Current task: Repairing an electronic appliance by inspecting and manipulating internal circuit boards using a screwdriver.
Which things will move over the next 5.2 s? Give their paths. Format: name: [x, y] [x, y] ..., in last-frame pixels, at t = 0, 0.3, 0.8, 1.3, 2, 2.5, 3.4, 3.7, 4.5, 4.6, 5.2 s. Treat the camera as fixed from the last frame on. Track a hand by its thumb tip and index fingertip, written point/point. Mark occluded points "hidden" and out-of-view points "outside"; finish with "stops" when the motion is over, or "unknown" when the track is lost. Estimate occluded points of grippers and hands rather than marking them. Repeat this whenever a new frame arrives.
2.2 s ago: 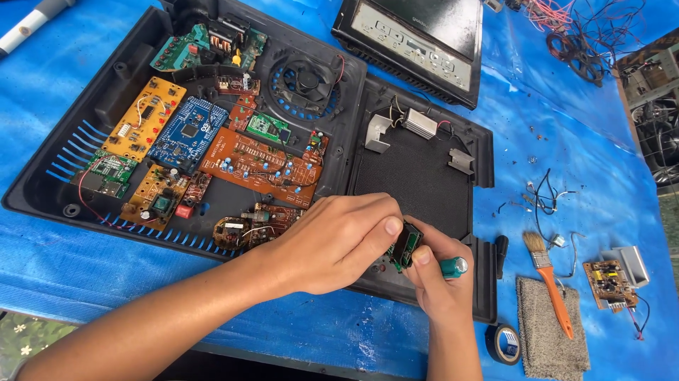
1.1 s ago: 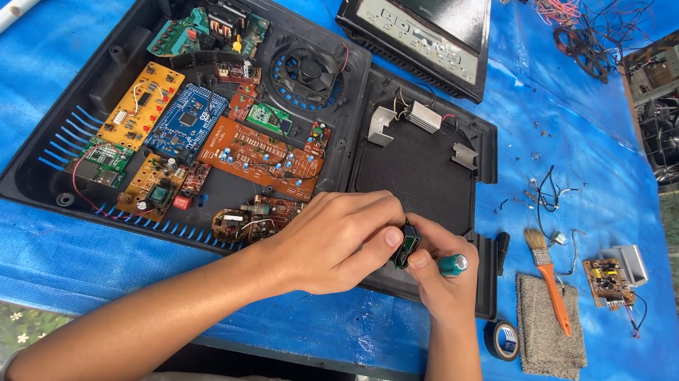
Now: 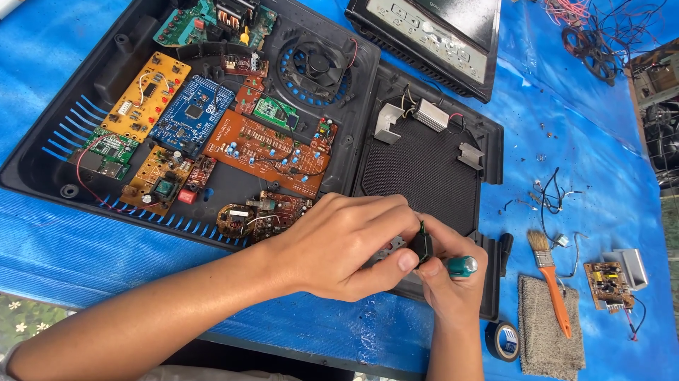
small green circuit board with black connector: [420, 246] [419, 240] [427, 232] [424, 243] [423, 277] [424, 275] [423, 260] [437, 264] [426, 266] [425, 267] [443, 263]
teal-handled screwdriver: [458, 267] [462, 269] [459, 280] [459, 276] [441, 301] [436, 300] [448, 303] [464, 311] [471, 283] [471, 296] [480, 315]
left hand: [413, 251]/[399, 241] [408, 239]/[404, 230] [412, 240]/[406, 226] [414, 250]/[402, 242] [419, 272]/[407, 255] [404, 248]/[390, 265] [416, 269]/[395, 276] [421, 284]/[418, 266] [405, 247]/[438, 250] [410, 254]/[437, 245] [444, 303]/[460, 243]
right hand: [428, 265]/[411, 218] [424, 262]/[429, 217] [414, 251]/[445, 227] [426, 255]/[421, 233] [413, 284]/[415, 252] [403, 286]/[411, 251] [421, 302]/[419, 241] [437, 293]/[425, 239] [446, 279]/[450, 227] [447, 278]/[437, 244] [453, 287]/[443, 272]

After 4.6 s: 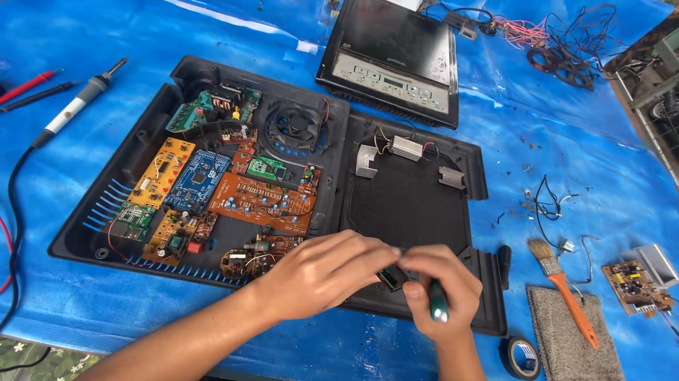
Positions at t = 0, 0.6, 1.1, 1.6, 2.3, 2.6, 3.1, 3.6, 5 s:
small green circuit board with black connector: [390, 277] [403, 270] [360, 365] [362, 354] [363, 352] [363, 350] [361, 350] [361, 352] [361, 358]
teal-handled screwdriver: [437, 300] [448, 316] outside [471, 367] [444, 363] [436, 367] [430, 367] [429, 369] outside
left hand: [375, 268]/[394, 255] [403, 305]/[406, 249] [358, 380]/[368, 337] [359, 374]/[364, 338] [366, 373]/[364, 330] [368, 373]/[360, 325] [366, 374]/[359, 326] [367, 375]/[358, 328] outside/[362, 331]
right hand: [410, 284]/[405, 257] [416, 291]/[414, 282] outside/[475, 379] outside/[475, 358] [483, 374]/[438, 365] [470, 378]/[432, 365] [464, 380]/[425, 363] [461, 380]/[423, 364] outside/[443, 380]

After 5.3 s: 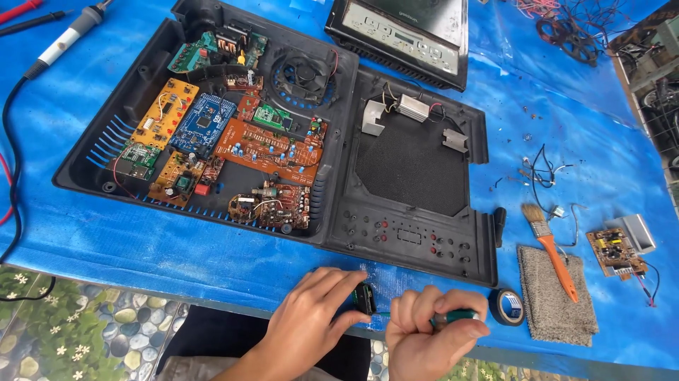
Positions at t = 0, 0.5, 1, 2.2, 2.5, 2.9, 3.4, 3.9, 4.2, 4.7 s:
teal-handled screwdriver: [441, 319] [448, 335] [438, 322] [460, 305] [455, 303] [451, 299] [450, 304] [443, 302] [462, 315] [456, 316]
right hand: [476, 327]/[436, 307] [488, 347]/[444, 322] [471, 328]/[442, 307] [496, 318]/[457, 300] [492, 314]/[453, 299] [489, 308]/[451, 294] [488, 316]/[450, 300] [479, 315]/[443, 298] [498, 327]/[456, 307] [504, 331]/[462, 310]

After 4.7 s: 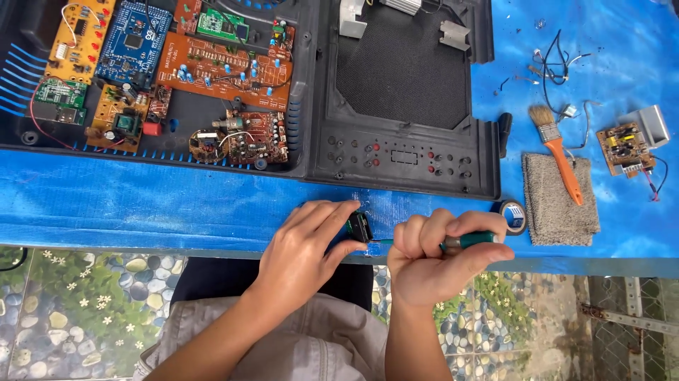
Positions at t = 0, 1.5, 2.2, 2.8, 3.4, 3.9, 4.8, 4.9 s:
small green circuit board with black connector: [360, 226] [355, 241] [351, 239] [348, 240] [350, 237] [346, 234] [355, 227] [359, 224]
teal-handled screwdriver: [452, 242] [458, 229] [447, 257] [495, 304] hidden hidden [526, 302] [486, 258]
left hand: [360, 242]/[359, 204] [358, 259]/[359, 211] [358, 262]/[353, 214] [358, 262]/[352, 214] [361, 258]/[350, 210] [359, 256]/[347, 209] [363, 245]/[355, 209] [363, 241]/[360, 204]
right hand: [505, 254]/[459, 235] [475, 210]/[460, 218] [491, 270]/[455, 232] [550, 291]/[469, 264] unknown

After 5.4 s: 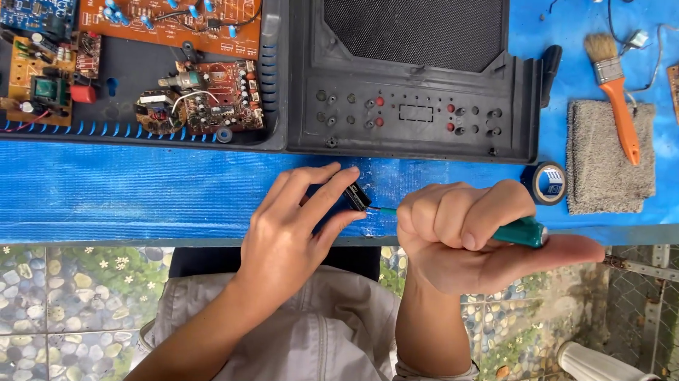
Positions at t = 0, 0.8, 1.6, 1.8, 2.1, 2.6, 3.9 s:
small green circuit board with black connector: [356, 196] [357, 197] [356, 204] [354, 206] [346, 209] [340, 219] [307, 218]
teal-handled screwdriver: [493, 228] [466, 224] [456, 227] [450, 233] [428, 260] [280, 186] [428, 162]
left hand: [361, 215]/[354, 173] [364, 214]/[356, 177] [366, 224]/[355, 178] [363, 225]/[354, 180] [357, 227]/[349, 179] [350, 244]/[348, 197] [324, 236]/[342, 203]
right hand: [582, 262]/[468, 239] [553, 248]/[436, 241] [530, 236]/[425, 234] [523, 246]/[417, 239] [512, 299]/[391, 235] [503, 249]/[422, 167] [382, 158]/[394, 169]

